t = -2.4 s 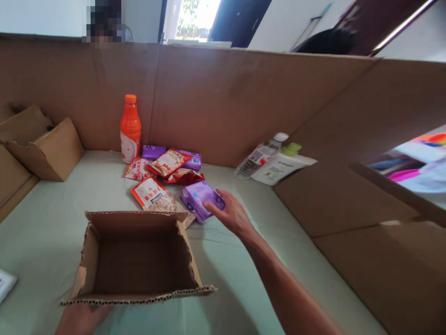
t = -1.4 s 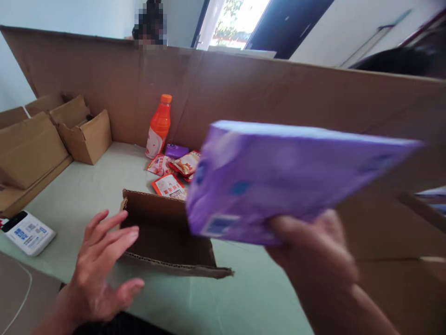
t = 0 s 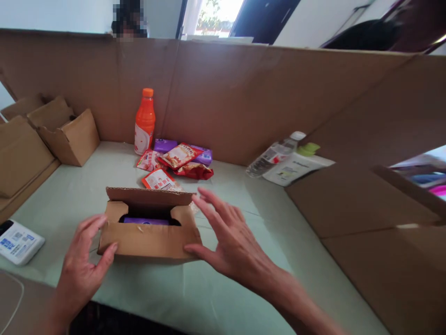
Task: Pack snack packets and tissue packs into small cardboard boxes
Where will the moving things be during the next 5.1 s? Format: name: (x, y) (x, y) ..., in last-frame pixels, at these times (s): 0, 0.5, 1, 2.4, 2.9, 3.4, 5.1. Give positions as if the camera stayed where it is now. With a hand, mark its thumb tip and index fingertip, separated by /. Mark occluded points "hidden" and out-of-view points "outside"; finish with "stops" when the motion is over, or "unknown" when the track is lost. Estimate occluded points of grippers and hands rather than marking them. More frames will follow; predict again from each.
small cardboard box: (150, 226) (150, 228) (239, 256) (358, 183) (305, 191) stops
orange and white cashew pouch: (161, 182) (161, 182) (161, 182) (161, 182) (168, 198) (171, 203) (206, 313)
small cardboard box: (72, 139) (72, 139) (72, 139) (72, 139) (72, 139) (73, 142) (153, 198)
left hand: (110, 241)/(104, 218) (111, 236)/(116, 218) (164, 246)/(173, 230) unknown
right hand: (187, 237)/(188, 196) (182, 265)/(174, 220) (258, 304)/(248, 255) (338, 204)/(390, 203) (226, 256)/(228, 240) (202, 244)/(203, 230) (269, 301)/(294, 324)

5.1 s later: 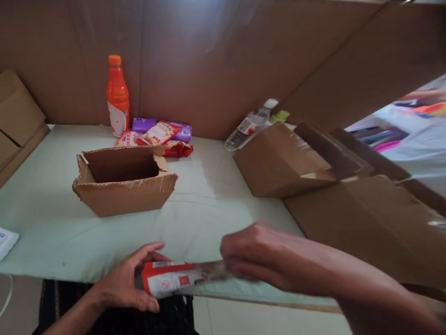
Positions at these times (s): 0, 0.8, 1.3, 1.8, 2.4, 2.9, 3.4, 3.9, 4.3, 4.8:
orange and white cashew pouch: (185, 276) (174, 243) (173, 244) (154, 245) (139, 215) (123, 184) (129, 182) (130, 182) (131, 181) (127, 167)
small cardboard box: (125, 181) (125, 181) (125, 181) (125, 181) (125, 181) (132, 187) (135, 182) (133, 180) (134, 180) (137, 181)
left hand: (163, 314)/(163, 246) (148, 267)/(157, 245) (137, 281)/(152, 254) (135, 256)/(135, 234) (106, 242)/(85, 190) (88, 209)/(97, 209) (92, 204)/(101, 205) (92, 198)/(101, 199) (92, 195)/(100, 195) (103, 191)/(101, 180)
right hand: (227, 260)/(246, 275) (185, 238)/(179, 236) (205, 234)/(191, 213) (178, 237)/(169, 220) unknown

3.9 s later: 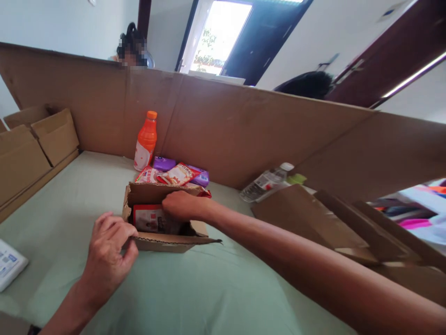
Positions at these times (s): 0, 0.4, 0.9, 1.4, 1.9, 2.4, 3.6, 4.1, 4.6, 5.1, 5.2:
orange and white cashew pouch: (154, 219) (156, 219) (168, 211) (168, 211) hidden hidden hidden hidden hidden hidden hidden
small cardboard box: (164, 221) (163, 220) (163, 220) (160, 218) (158, 221) (166, 235) (301, 222) stops
small cardboard box: (17, 163) (17, 163) (17, 163) (17, 163) (17, 163) (17, 163) (17, 163) outside (70, 202) (157, 229) (156, 226)
left hand: (127, 235)/(137, 239) (126, 231)/(135, 233) (134, 227)/(135, 215) (132, 211)/(131, 181) (133, 212)/(137, 209) (150, 225)/(157, 218) outside (40, 146)/(40, 146) (47, 197)/(59, 191) (147, 248)/(162, 250) (139, 252)/(158, 244)

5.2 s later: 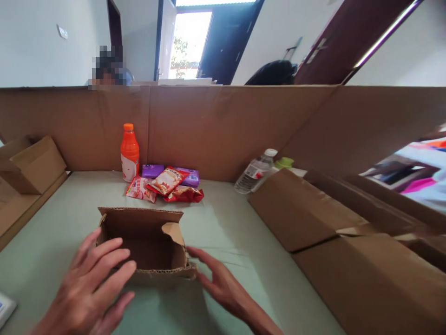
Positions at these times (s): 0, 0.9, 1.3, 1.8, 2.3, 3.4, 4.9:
small cardboard box: (143, 244) (142, 245) (140, 244) (145, 245) (148, 254) (148, 249) outside
small red and white snack packet: (167, 181) (167, 181) (167, 181) (172, 189) (149, 206) (152, 239) hidden
large red snack packet: (185, 195) (196, 220) (199, 226) stops
left hand: (119, 279)/(135, 268) (101, 270)/(99, 241) (94, 277)/(86, 245) (93, 277)/(98, 254) (108, 269)/(114, 271) (104, 255)/(101, 239) (254, 332)/(262, 278)
right hand: (196, 270)/(187, 249) (207, 237)/(197, 223) (196, 210)/(188, 210) (170, 182)/(177, 188) (155, 212)/(153, 211) (179, 261)/(177, 233) outside

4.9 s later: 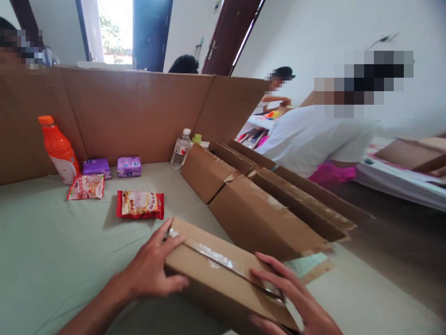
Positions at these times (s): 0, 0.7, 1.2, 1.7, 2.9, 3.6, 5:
small cardboard box: (226, 277) (193, 180) (184, 186) stops
small cardboard box: outside outside outside outside (89, 263) (95, 260) (97, 259)
large red snack packet: (140, 205) (140, 205) (140, 205) (132, 213) (152, 226) (163, 235) (67, 263)
left hand: (181, 283)/(183, 238) (194, 206)/(185, 193) (198, 218)/(195, 207) (45, 234)/(52, 221) outside outside/(17, 328) outside
right hand: (250, 306)/(249, 272) (194, 197)/(213, 182) (193, 217)/(201, 205) (142, 221)/(148, 207) (174, 233)/(170, 226) (152, 231)/(156, 230) (96, 188)/(103, 194)

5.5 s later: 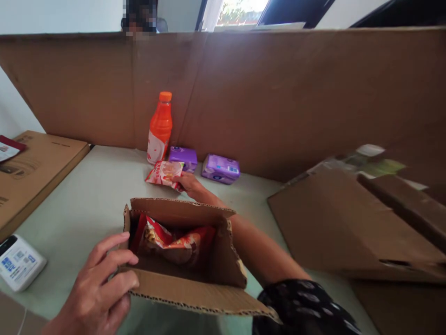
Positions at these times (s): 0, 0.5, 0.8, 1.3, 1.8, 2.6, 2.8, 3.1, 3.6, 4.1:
small cardboard box: (185, 256) (180, 274) (172, 278) (169, 268) (171, 269) (181, 258) (179, 255) (179, 258) (266, 293) outside
pink snack packet: (166, 175) (216, 211) (175, 262) (165, 266) (171, 264) hidden hidden hidden hidden hidden
left hand: (117, 277)/(136, 289) (120, 274)/(136, 286) (118, 277)/(133, 288) (120, 272)/(138, 280) (118, 271)/(133, 281) (128, 255)/(129, 237) (131, 244)/(124, 217) (129, 245)/(123, 221) (188, 255)/(182, 228) outside/(324, 272)
right hand: (170, 173)/(171, 176) (229, 242)/(242, 251) (199, 260)/(202, 270) (190, 257)/(187, 256) (194, 266)/(187, 273) (221, 284)/(214, 253) (213, 270)/(230, 209) (220, 292)/(221, 238) outside/(321, 309) unknown

